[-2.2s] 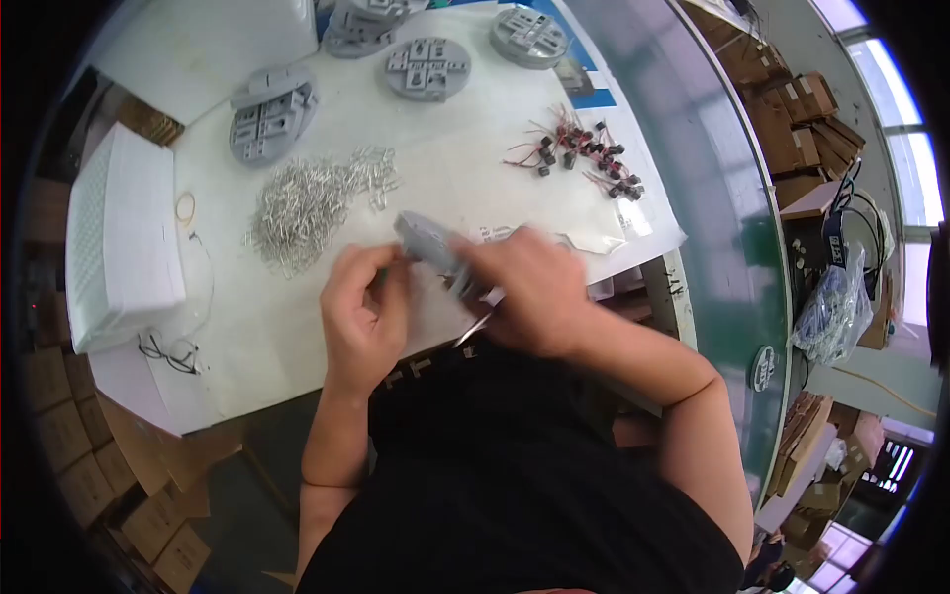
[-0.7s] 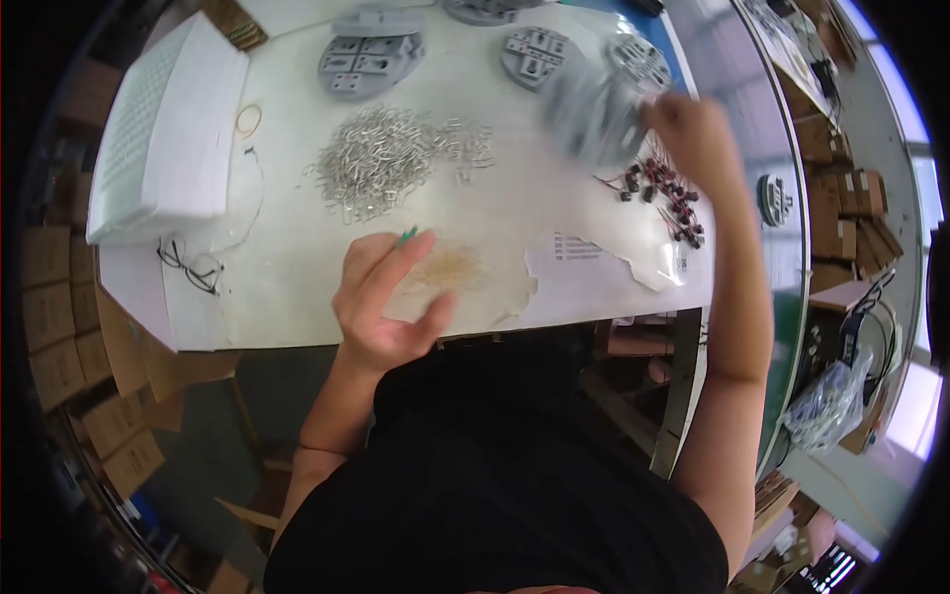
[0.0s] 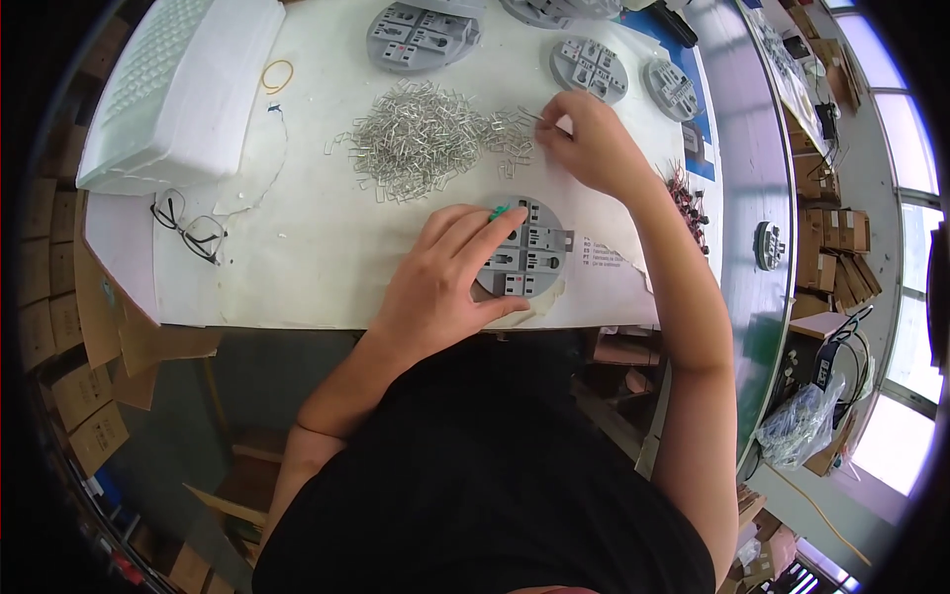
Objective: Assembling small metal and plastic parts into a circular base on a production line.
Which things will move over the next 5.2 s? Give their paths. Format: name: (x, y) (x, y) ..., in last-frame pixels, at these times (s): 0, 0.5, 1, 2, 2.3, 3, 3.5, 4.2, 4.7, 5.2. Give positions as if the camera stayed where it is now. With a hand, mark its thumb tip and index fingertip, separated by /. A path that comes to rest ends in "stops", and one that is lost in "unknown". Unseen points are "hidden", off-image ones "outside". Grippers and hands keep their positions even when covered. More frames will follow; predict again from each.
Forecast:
round gray plastic base: (520, 248) (520, 243) (519, 242) (517, 243) (513, 244) (518, 250) (517, 249) (540, 272) (540, 272) (525, 254)
small flat screwdriver: (546, 125) (604, 118) (571, 177) (564, 255) (568, 266) (541, 310) (663, 217) (618, 253) (574, 286) (566, 324)
small green plastic button: (499, 211) (491, 202) (490, 202) (493, 200) (485, 200) (525, 210) (522, 211) (528, 209) (532, 207) (537, 214)
black component with red wires: hidden hidden hidden hidden hidden hidden (647, 206) (584, 242) (547, 258) (546, 260)
left hand: (511, 301)/(522, 212) (518, 297)/(513, 205) (521, 294)/(511, 203) (516, 294)/(514, 204) (508, 296)/(510, 205) (521, 222)/(525, 205) (518, 229)/(536, 191) (568, 244)/(565, 234) (515, 254)/(505, 249) (521, 294)/(546, 206)
right hand: (542, 134)/(549, 124) (579, 138)/(579, 129) (545, 196)/(550, 186) (560, 235)/(538, 203) (553, 243)/(542, 206) (530, 271)/(532, 246) (648, 215)/(649, 198) (576, 252)/(580, 221) (562, 269)/(560, 255) (554, 277)/(570, 274)

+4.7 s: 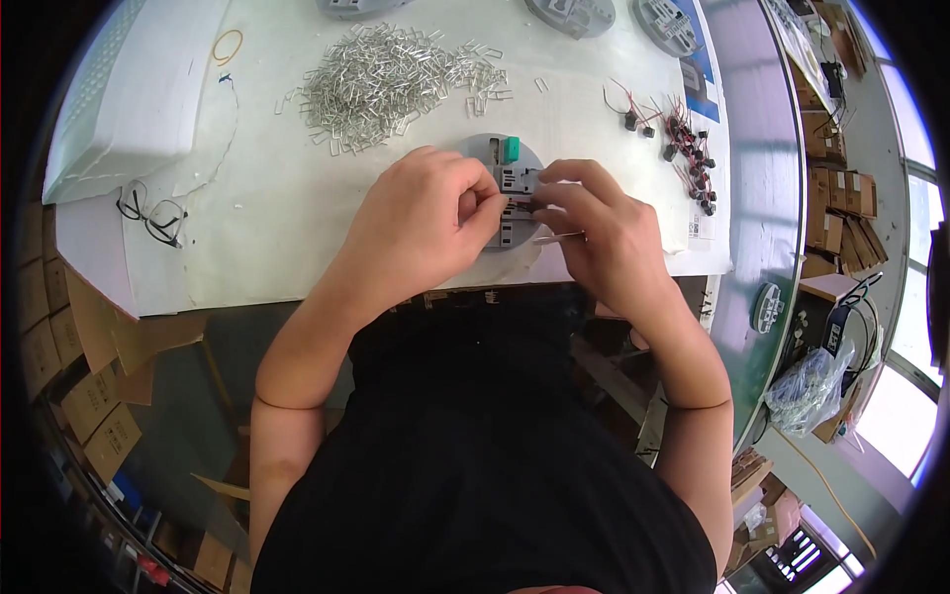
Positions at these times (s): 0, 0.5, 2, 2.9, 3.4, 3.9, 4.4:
round gray plastic base: (499, 190) (502, 199) (540, 192) stops
small flat screwdriver: (564, 236) (555, 280) (533, 201) (535, 202) (530, 201) stops
left hand: (494, 203)/(482, 198) (504, 248)/(525, 145) (526, 263)/(514, 132) (522, 259)/(514, 134) (524, 257)/(520, 133) stops
right hand: (549, 218)/(545, 202) (539, 226)/(558, 223) (547, 207)/(576, 218) (551, 211)/(575, 219) (546, 211)/(570, 220) (546, 211)/(571, 221) (549, 207)/(571, 212)

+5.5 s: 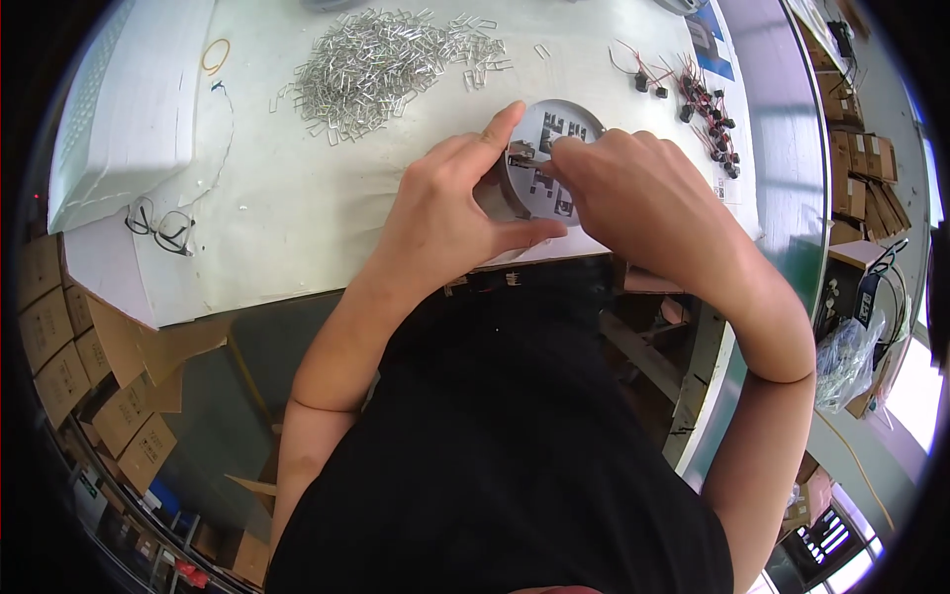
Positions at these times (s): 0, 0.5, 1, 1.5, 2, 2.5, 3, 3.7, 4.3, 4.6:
round gray plastic base: (554, 163) (552, 159) (785, 122) (812, 109) (820, 242) stops
round gray plastic base: (678, 4) (678, 4) (678, 4) (678, 4) outside (508, 168) (511, 158) (515, 160) (509, 163) (502, 174)
small flat screwdriver: (539, 165) (542, 229) (638, 125) (705, 52) (746, 9) (555, 35) (584, 64) (550, 64) (563, 147) (573, 87)
small green plastic button: hidden hidden (436, 168) (429, 167) (413, 130) (471, 118) (469, 110) (472, 111) (467, 106) (462, 119)
left hand: (546, 233)/(525, 105) (495, 182)/(498, 152) (437, 172)/(452, 150) (430, 176)/(441, 146) (470, 181)/(447, 124) (515, 234)/(495, 124) (515, 220)/(492, 111) (518, 223)/(493, 114) (511, 225)/(494, 110) (495, 240)/(484, 119)
right hand: (565, 172)/(584, 182) (536, 221)/(550, 171) (798, 127)/(819, 141) (777, 82)/(796, 90) (708, 9)/(705, 22) (555, 57)/(546, 50) (544, 109)/(559, 111) (544, 119)/(543, 90) (556, 145)/(538, 116) (552, 100)/(543, 80)

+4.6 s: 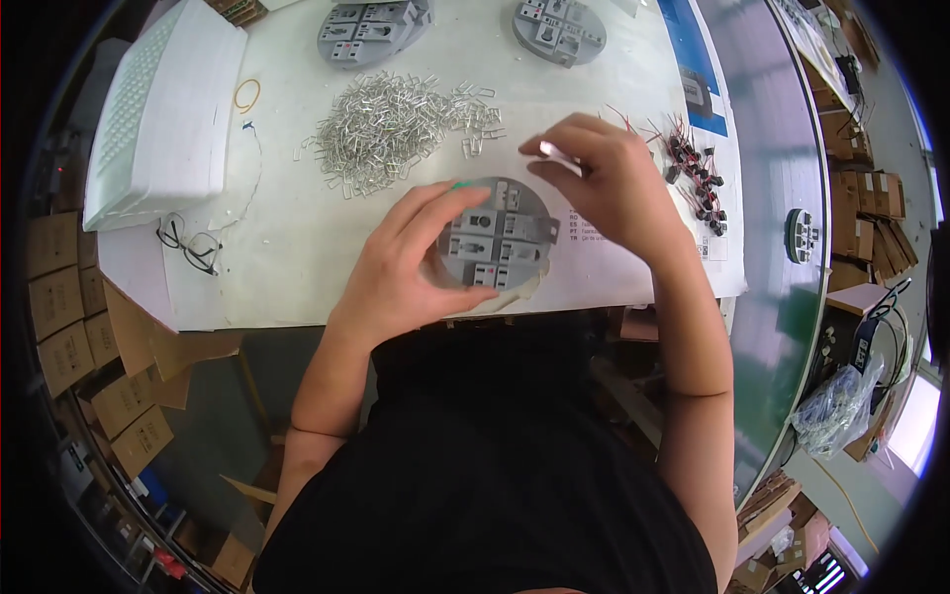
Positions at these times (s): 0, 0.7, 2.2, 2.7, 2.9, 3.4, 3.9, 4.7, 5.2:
round gray plastic base: (494, 235) (488, 249) (502, 232) (505, 231) (504, 231) (502, 231) (516, 241) (512, 226) (512, 226)
small flat screwdriver: (563, 156) (534, 165) (570, 220) (559, 233) (551, 241) (583, 263) (532, 286) (689, 221) (636, 258)
small green plastic button: (460, 186) (460, 205) (483, 185) (480, 184) (479, 184) (471, 187) (521, 200) (520, 189) (520, 189)
black component with red wires: hidden hidden hidden hidden hidden hidden hidden (635, 187) (564, 222)
left hand: (485, 293)/(478, 189) (478, 304)/(474, 215) (508, 287)/(507, 191) (502, 287)/(502, 192) (501, 288)/(501, 193) (497, 262)/(494, 186) (514, 210)/(523, 185) (572, 212)/(569, 142) (531, 234)/(528, 230)
right hand: (543, 168)/(536, 149) (532, 177)/(531, 161) (558, 218)/(534, 192) (571, 223)/(539, 198) (571, 224)/(535, 200) (562, 235)/(545, 204) (531, 252)/(521, 225) (651, 179)/(633, 166) (570, 230)/(567, 208)

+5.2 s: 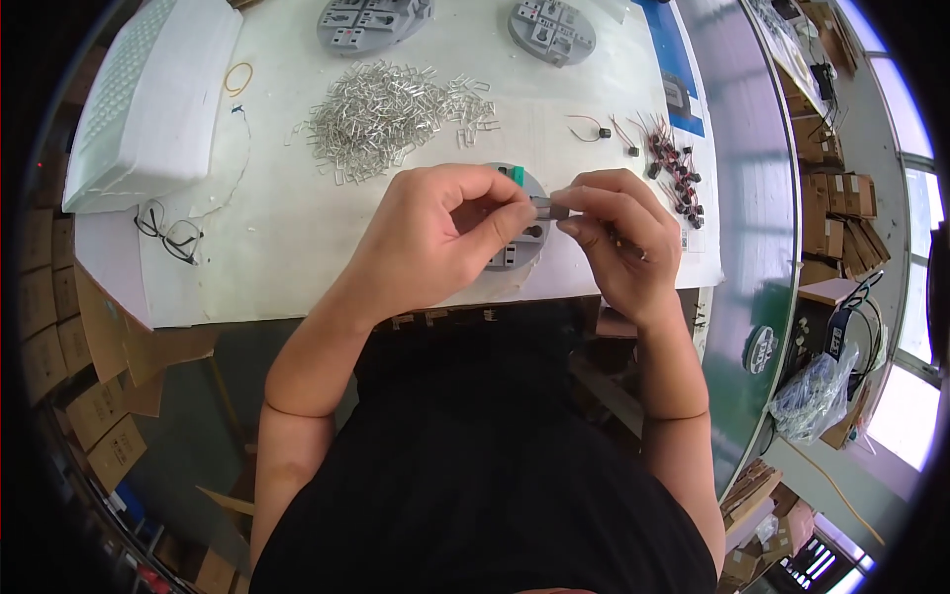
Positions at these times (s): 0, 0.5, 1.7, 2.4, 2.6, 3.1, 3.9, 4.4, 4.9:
small flat screwdriver: (626, 244) (551, 271) (576, 268) (619, 267) (604, 263) (559, 265) (580, 247) (603, 228) (537, 224)
black component with red wires: (558, 209) (533, 232) (537, 232) (555, 234) (546, 233) (527, 229) (532, 231) (527, 233) hidden
left hand: (526, 220)/(523, 217) (504, 232)/(483, 234) (510, 247)/(520, 228) (525, 244)/(534, 224) (519, 238)/(529, 224) (508, 239)/(511, 224) (509, 257)/(504, 224) (504, 259)/(531, 172) (488, 288)/(494, 183)
right hand: (562, 219)/(562, 196) (546, 239)/(543, 225) (553, 248)/(545, 228) (564, 245)/(558, 222) (557, 246)/(551, 225) (546, 244)/(539, 227) (555, 221)/(558, 220) (657, 186)/(601, 225) (556, 236)/(563, 231)

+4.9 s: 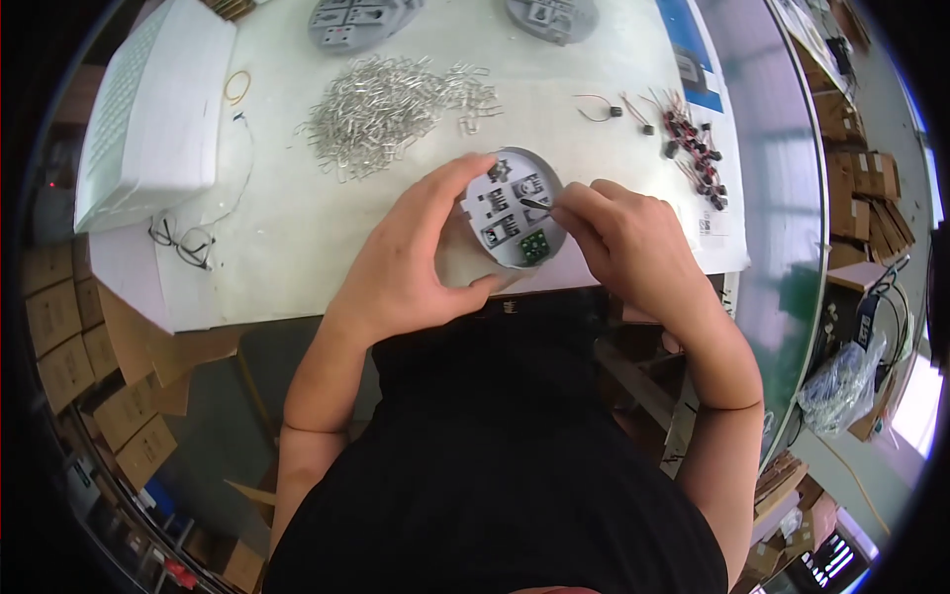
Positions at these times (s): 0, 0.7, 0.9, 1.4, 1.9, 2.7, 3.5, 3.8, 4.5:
small flat screwdriver: (546, 208) (518, 217) (519, 214) (515, 210) (508, 204) (524, 200) (512, 196) (509, 195) (506, 316)
left hand: (497, 277)/(494, 168) (524, 271)/(496, 144) (526, 271)/(495, 143) (526, 271)/(495, 143) (535, 271)/(493, 144) (525, 264)/(498, 142) (532, 260)/(493, 145) (533, 262)/(491, 146) (463, 218)/(471, 185)
right hand: (566, 219)/(574, 214) (544, 225)/(558, 223) (545, 225)/(555, 224) (552, 228)/(551, 224) (565, 225)/(551, 218) (560, 224)/(551, 214) (565, 208)/(548, 202) (568, 207)/(550, 200) (507, 267)/(521, 221)

